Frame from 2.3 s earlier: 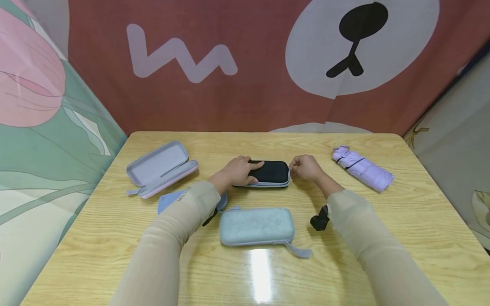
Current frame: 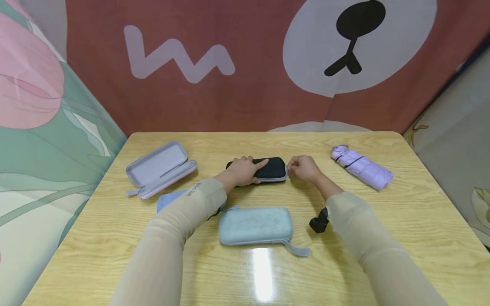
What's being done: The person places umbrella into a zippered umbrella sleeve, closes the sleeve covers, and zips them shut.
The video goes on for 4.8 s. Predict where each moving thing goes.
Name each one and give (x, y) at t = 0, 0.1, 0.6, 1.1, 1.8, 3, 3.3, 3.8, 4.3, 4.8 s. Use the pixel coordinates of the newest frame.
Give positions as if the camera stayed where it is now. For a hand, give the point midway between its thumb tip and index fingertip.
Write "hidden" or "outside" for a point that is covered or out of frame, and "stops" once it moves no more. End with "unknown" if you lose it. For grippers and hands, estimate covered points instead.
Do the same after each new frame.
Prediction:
left hand: (268, 172) (268, 171) (268, 172) (271, 172) (270, 171) (269, 170) (268, 169) (268, 168) (265, 164) (265, 162)
right hand: (292, 169) (293, 169) (292, 171) (289, 171) (288, 165) (286, 162) (284, 162) (287, 164) (286, 170) (283, 170)

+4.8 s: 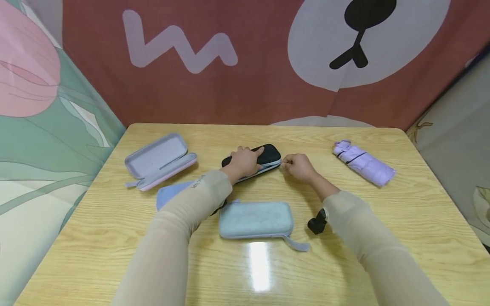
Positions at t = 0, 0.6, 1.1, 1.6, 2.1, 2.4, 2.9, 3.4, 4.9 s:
black zippered case: (252, 164) (255, 164) (256, 165) (257, 166) (259, 164) (258, 163) (257, 160) (260, 160) (266, 172)
left hand: (266, 157) (261, 165) (258, 175) (259, 177) (262, 175) (264, 172) (266, 169) (265, 172) (269, 173)
right hand: (285, 166) (285, 158) (284, 154) (285, 158) (281, 162) (278, 164) (274, 170) (277, 170) (291, 172)

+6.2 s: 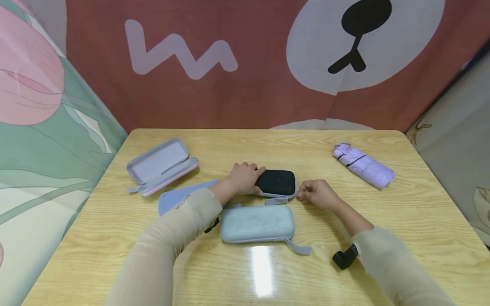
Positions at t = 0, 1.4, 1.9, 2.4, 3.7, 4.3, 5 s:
left hand: (267, 180) (267, 185) (248, 177) (216, 171) (157, 178) (150, 181) (152, 185)
right hand: (301, 197) (295, 207) (325, 189) (350, 175) (382, 175) (379, 176) (378, 174)

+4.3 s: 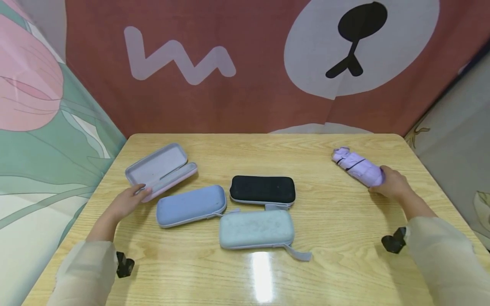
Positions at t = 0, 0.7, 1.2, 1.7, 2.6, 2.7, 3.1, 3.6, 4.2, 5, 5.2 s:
pink zippered case with gray lining: (162, 172) (162, 173) (162, 173) (165, 170) (174, 166) (177, 165) (187, 162) (198, 159) (213, 155) (230, 153) (234, 152)
folded purple umbrella: (363, 169) (362, 169) (363, 170) (365, 171) (356, 167) (354, 167) (340, 167) (325, 163) (308, 163) (291, 162) (288, 162)
left hand: (148, 186) (149, 190) (151, 192) (153, 188) (162, 183) (164, 182) (174, 177) (184, 173) (198, 168) (214, 163) (218, 163)
right hand: (378, 179) (377, 178) (378, 177) (380, 177) (380, 170) (378, 170) (365, 170) (352, 166) (335, 164) (318, 160) (315, 159)

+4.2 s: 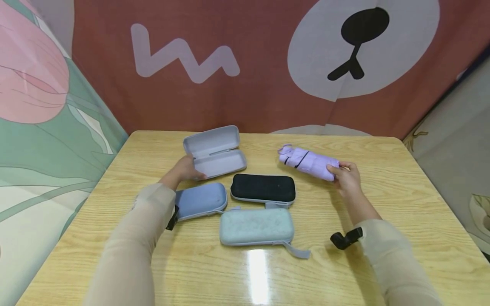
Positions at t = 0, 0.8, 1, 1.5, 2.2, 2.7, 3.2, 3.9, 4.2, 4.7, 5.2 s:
pink zippered case with gray lining: (215, 153) (232, 151) (236, 151) (243, 151) (249, 150) (252, 151) (256, 151) stops
folded purple umbrella: (309, 162) (292, 161) (290, 161) (284, 161) (277, 159) (272, 159) (269, 160) (265, 159) (262, 159) stops
left hand: (200, 166) (216, 161) (220, 161) (228, 160) (234, 161) (237, 160) (239, 160) (242, 160) stops
right hand: (335, 164) (318, 160) (315, 159) (309, 159) (302, 155) (296, 155) (293, 154) (288, 153) (286, 152) (283, 154) (282, 157)

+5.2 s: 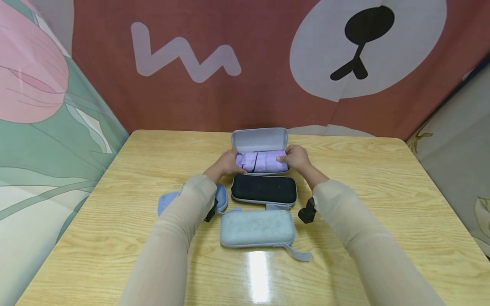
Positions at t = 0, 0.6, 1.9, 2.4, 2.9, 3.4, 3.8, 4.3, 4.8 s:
pink zippered case with gray lining: (260, 151) (260, 152) (262, 154) (262, 157) (261, 160) stops
left hand: (245, 161) (245, 160) (235, 138) (236, 141) (238, 147) (240, 152) (242, 156) (244, 159) (247, 158)
right hand: (284, 158) (284, 155) (292, 139) (292, 142) (290, 148) (287, 155) (287, 159) (286, 162) (277, 153)

